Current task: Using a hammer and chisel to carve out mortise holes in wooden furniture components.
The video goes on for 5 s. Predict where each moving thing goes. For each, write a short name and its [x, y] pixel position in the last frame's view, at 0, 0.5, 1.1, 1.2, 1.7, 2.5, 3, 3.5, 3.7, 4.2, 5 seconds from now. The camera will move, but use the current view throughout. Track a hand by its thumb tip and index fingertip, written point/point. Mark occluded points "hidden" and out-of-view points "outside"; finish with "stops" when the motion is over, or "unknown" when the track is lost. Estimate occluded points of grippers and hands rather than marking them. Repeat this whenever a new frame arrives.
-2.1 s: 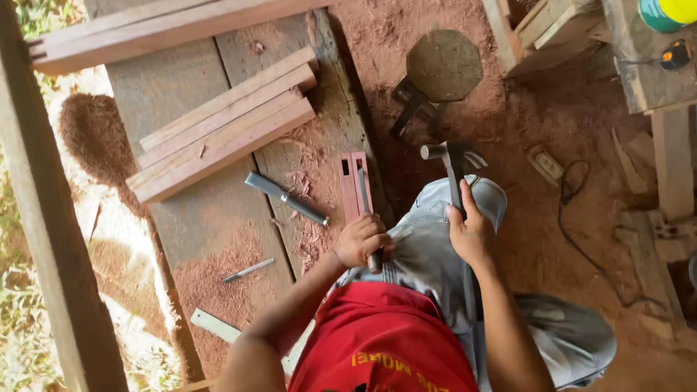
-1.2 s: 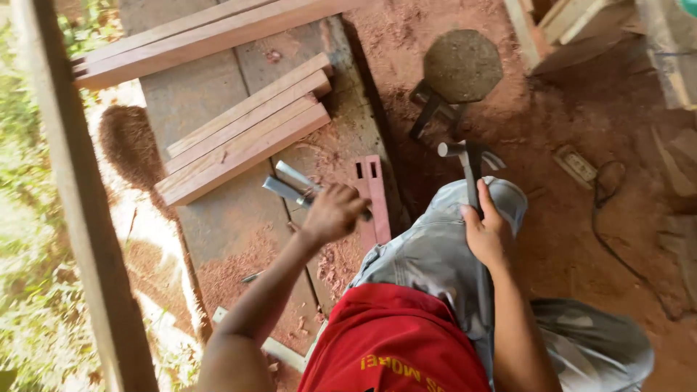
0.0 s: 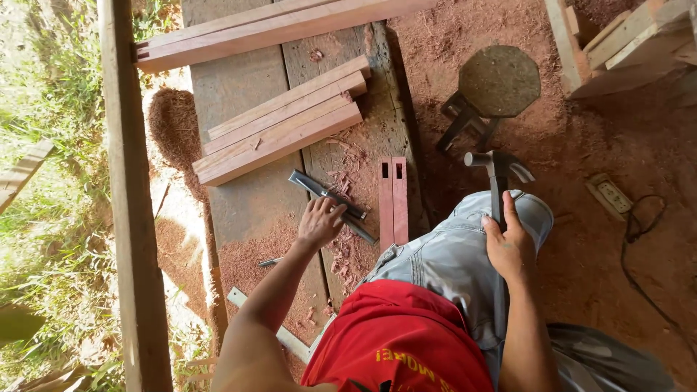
claw hammer: [498, 196] [500, 198] [499, 197] [497, 198] [495, 198] [497, 202] [550, 183] [511, 190] [425, 196] [494, 222] [583, 265]
narrow wooden-handled chisel: [339, 216] [333, 243] [339, 233] stops
wide dark-handled chisel: [326, 194] [326, 194] [317, 179] [303, 154] [400, 137] [401, 140] [407, 159] [403, 161] [389, 170] [410, 136] [400, 158]
left hand: [343, 222]/[341, 205] [336, 243]/[340, 232] [320, 181]/[325, 174] [310, 156]/[307, 144] [423, 149]/[415, 141] [426, 152]/[412, 152] [427, 171]/[412, 170] [423, 174]/[419, 169] [423, 177]/[418, 169] [437, 143]/[421, 150] [423, 161]/[409, 164]
right hand: [485, 219]/[507, 194] [485, 220]/[508, 194] [485, 221]/[509, 196] [484, 220]/[508, 194] [481, 221]/[505, 196] [482, 224]/[506, 198] [505, 222]/[550, 187] [483, 229]/[491, 222] [433, 229]/[443, 206] [473, 249]/[485, 231] [497, 261]/[504, 252]

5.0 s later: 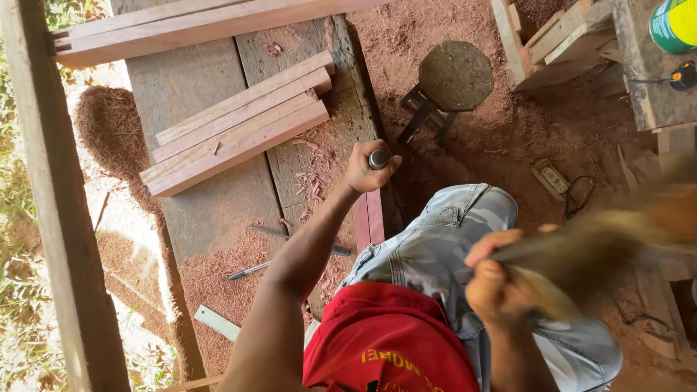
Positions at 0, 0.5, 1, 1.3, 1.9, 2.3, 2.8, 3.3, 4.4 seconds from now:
claw hammer: [566, 256] [581, 240] [442, 202] [475, 197] [485, 195] [475, 194] [476, 196] [537, 183] [585, 190]
wide dark-handled chisel: [378, 160] [379, 162] [391, 162] [416, 150] [321, 118] [352, 146] [366, 144] [377, 155] [387, 157]
left hand: [397, 159]/[383, 163] [399, 162]/[384, 165] [404, 168]/[399, 163] [428, 149]/[418, 147] [336, 130]/[330, 84] [377, 145]/[365, 148] [387, 147]/[377, 147] [396, 159]/[383, 158] [406, 157]/[392, 158]
right hand: [486, 259]/[491, 249] [488, 250]/[528, 209] [434, 239]/[444, 215] [461, 218]/[454, 222] [470, 219]/[461, 226] [463, 219]/[456, 226] [465, 221]/[459, 230] [488, 230]/[511, 194] [506, 224]/[512, 214]

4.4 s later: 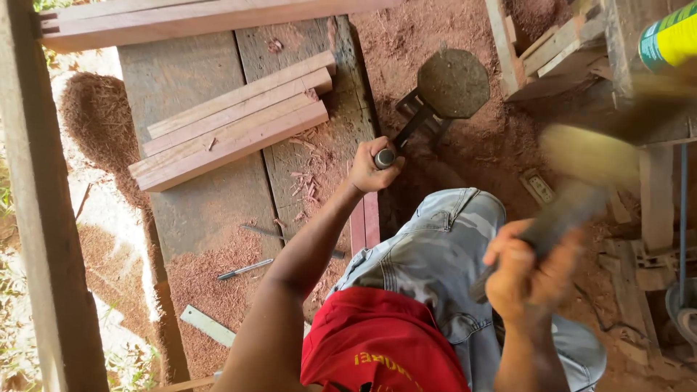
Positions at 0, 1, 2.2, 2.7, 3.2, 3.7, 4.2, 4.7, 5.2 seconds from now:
claw hammer: [577, 201] [467, 192] [429, 190] [454, 190] [454, 184] [454, 185] [451, 182] [448, 185] [459, 165]
wide dark-handled chisel: [383, 159] [369, 156] [374, 163] [314, 159] [349, 136] [354, 145] [339, 144] [349, 146] [353, 160]
left hand: [402, 161]/[388, 160] [388, 158]/[375, 160] [389, 164]/[377, 162] [348, 166]/[335, 144] [376, 138]/[358, 145] [376, 144]/[357, 120] [362, 142]/[349, 138] [370, 144]/[359, 149] [374, 158]/[361, 161]
right hand: [500, 231]/[506, 222] [454, 233]/[468, 206] [429, 232]/[448, 201] [446, 217]/[451, 199] [446, 218]/[453, 197] [448, 215]/[453, 196] [447, 214]/[452, 196] [442, 216]/[446, 200] [447, 220]/[468, 187]

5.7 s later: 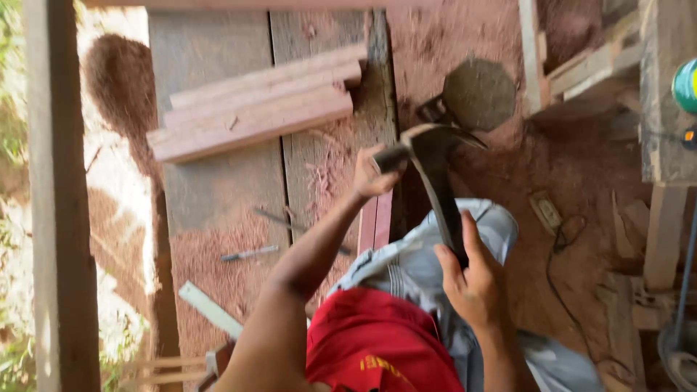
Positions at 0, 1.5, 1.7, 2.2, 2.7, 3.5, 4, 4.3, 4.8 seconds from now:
claw hammer: [441, 196] [465, 202] [466, 198] [463, 206] [473, 207] [484, 200] [453, 204] [476, 210] [478, 204]
narrow wooden-handled chisel: [297, 228] [300, 229] [304, 228] [351, 139] [383, 138] [409, 165] [400, 210] [410, 133] [388, 121]
wide dark-handled chisel: [379, 166] [299, 186] stops
left hand: [402, 170]/[392, 169] [329, 253]/[340, 241] [328, 249]/[338, 232] [360, 132]/[354, 128] [402, 136]/[392, 140] [423, 166]/[420, 165] [419, 212]/[407, 213] [429, 131]/[412, 139] [387, 58]/[399, 73]
right hand: [438, 247]/[462, 212] [458, 236]/[479, 215] [459, 234]/[481, 213] [455, 239]/[476, 219] [462, 242]/[483, 221] [474, 261]/[508, 231] [447, 259]/[469, 231] [461, 247]/[484, 227] [464, 241]/[483, 223]

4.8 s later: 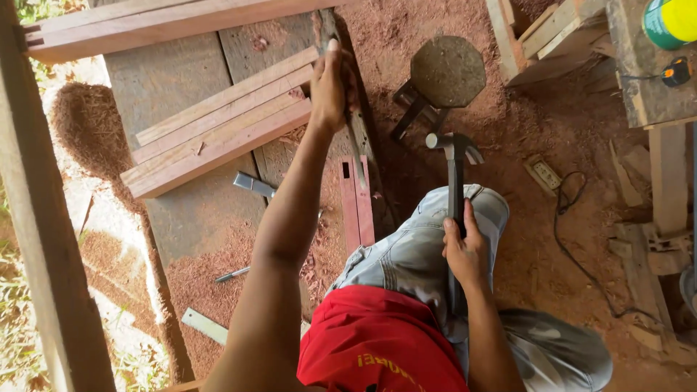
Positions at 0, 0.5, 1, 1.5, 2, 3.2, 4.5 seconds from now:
claw hammer: [455, 183] [456, 184] [535, 193] [439, 190] [451, 173] [450, 197] [465, 199]
narrow wooden-handled chisel: [347, 118] [332, 132] [359, 164] [359, 166] [365, 154] [353, 120] [387, 222]
left hand: [337, 55]/[354, 68] [345, 122]/[344, 128] [384, 155]/[370, 160] [379, 155]/[376, 150] [388, 142]/[367, 155] [349, 72]/[358, 85] [422, 247]/[410, 235]
right hand: [446, 222]/[465, 201] [447, 220]/[465, 197] [486, 243]/[538, 206] [431, 246]/[451, 209] [446, 242]/[476, 204] [442, 232]/[464, 209] [454, 229]/[465, 211]

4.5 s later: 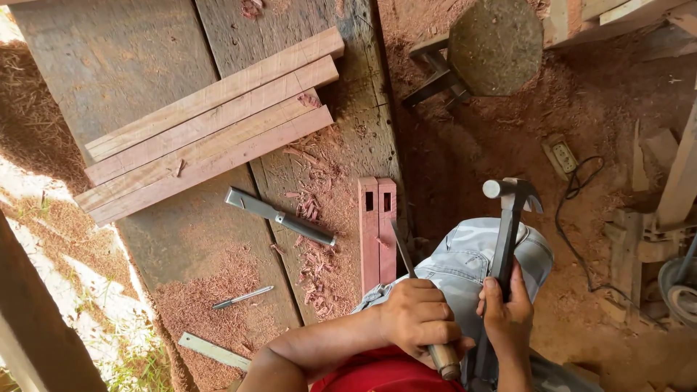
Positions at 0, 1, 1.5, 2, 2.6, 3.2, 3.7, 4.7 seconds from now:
claw hammer: [505, 240] [499, 233] [511, 237] [516, 244] outside [589, 341] outside [477, 245]
narrow wooden-handled chisel: [423, 299] [451, 280] [410, 217] [429, 228] [451, 231] [427, 245] [420, 226] [395, 239]
left hand: [467, 346]/[454, 332] [495, 310]/[494, 289] [447, 225]/[417, 206] [459, 242]/[425, 230] [474, 246]/[450, 234] [452, 258]/[423, 244] [443, 240]/[415, 225] [416, 236]/[402, 239]
right hand: [488, 278]/[502, 251] [483, 269]/[494, 248] [491, 274]/[497, 251] [495, 279]/[502, 254] outside [540, 385]/[568, 379] [538, 381]/[562, 360] [463, 287]/[489, 257]

